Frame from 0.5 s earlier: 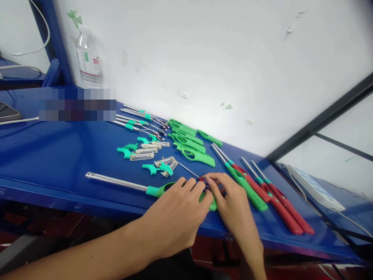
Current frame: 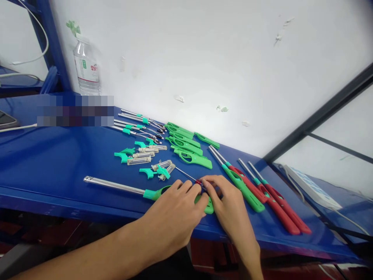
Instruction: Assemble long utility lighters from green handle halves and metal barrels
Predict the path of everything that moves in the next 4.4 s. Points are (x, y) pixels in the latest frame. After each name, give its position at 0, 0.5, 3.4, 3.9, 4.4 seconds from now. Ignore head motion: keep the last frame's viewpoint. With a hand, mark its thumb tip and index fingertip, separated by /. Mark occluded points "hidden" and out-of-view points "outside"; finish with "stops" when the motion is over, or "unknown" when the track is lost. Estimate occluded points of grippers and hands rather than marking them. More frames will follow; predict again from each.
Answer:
assembled green utility lighter: (152, 195) (152, 192) (197, 152) (197, 152) (189, 154)
left hand: (199, 210)/(205, 197) (183, 211)/(209, 201) (212, 170)/(200, 159) (210, 171)/(200, 158) (212, 174)/(195, 165)
right hand: (206, 181)/(200, 184) (214, 179)/(204, 186) unknown

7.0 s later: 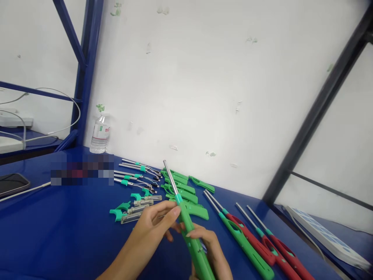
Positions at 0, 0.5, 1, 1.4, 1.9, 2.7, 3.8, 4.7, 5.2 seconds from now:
assembled green utility lighter: (188, 222) (215, 233) (230, 238) (233, 245) stops
green handle half, smooth cover: (193, 209) (193, 209) (193, 209) (193, 209) (193, 212) (197, 205) (201, 226) stops
metal barrel with teal collar and wires: (128, 183) (128, 183) (128, 183) (128, 183) (130, 178) (137, 170) (127, 238) (127, 257) (129, 259)
left hand: (187, 206)/(185, 213) (157, 180)/(158, 184) (137, 178)/(141, 181) (127, 186)/(126, 181) (128, 185)/(129, 178) (130, 169)/(138, 171) (121, 242)/(145, 223) (118, 258)/(138, 247) (115, 258)/(144, 252)

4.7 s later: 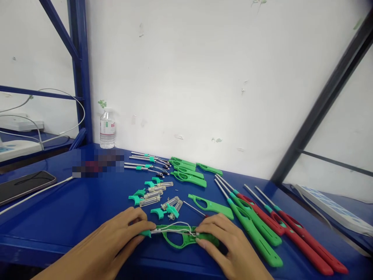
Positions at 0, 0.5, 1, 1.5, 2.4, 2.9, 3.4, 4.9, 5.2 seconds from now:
green handle half, hollow base: (188, 236) (188, 239) (189, 240) (190, 240) (189, 238) (189, 240) (190, 249) (195, 245) (195, 245)
left hand: (141, 235)/(157, 225) (139, 234)/(162, 229) (136, 232)/(165, 234) (137, 233)/(166, 234) (137, 234)/(166, 234) (133, 236)/(163, 231) (135, 236)/(167, 235) (155, 203)/(155, 207) (154, 202)/(153, 209)
right hand: (198, 241)/(193, 237) (199, 240)/(191, 239) (200, 240)/(195, 241) (199, 242)/(199, 241) (201, 239)/(197, 239) (200, 237)/(196, 239) (198, 234)/(194, 243) (198, 239)/(198, 245) (199, 238)/(197, 244)

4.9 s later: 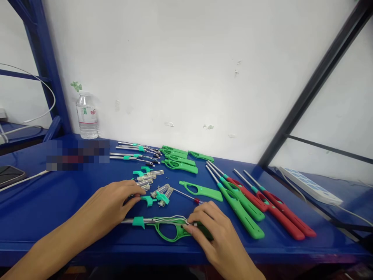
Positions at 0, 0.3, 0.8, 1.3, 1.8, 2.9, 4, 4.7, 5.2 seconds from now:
metal barrel with teal collar and wires: (140, 222) (140, 222) (140, 222) (140, 222) (140, 222) (139, 215) (134, 214) stops
teal trigger with igniter: (150, 200) (148, 200) (148, 198) (177, 229) (175, 226) (179, 226) stops
left hand: (143, 192)/(145, 196) (142, 192)/(142, 198) (144, 192)/(144, 196) (166, 221)/(176, 230) (163, 219)/(173, 226) (166, 220)/(177, 223) (160, 218)/(177, 224) (158, 215)/(176, 221) (156, 217)/(177, 220)
right hand: (187, 223)/(187, 228) (188, 222)/(187, 227) (190, 222)/(186, 230) (190, 222)/(186, 229) (192, 220)/(187, 228) (186, 232)/(186, 233) stops

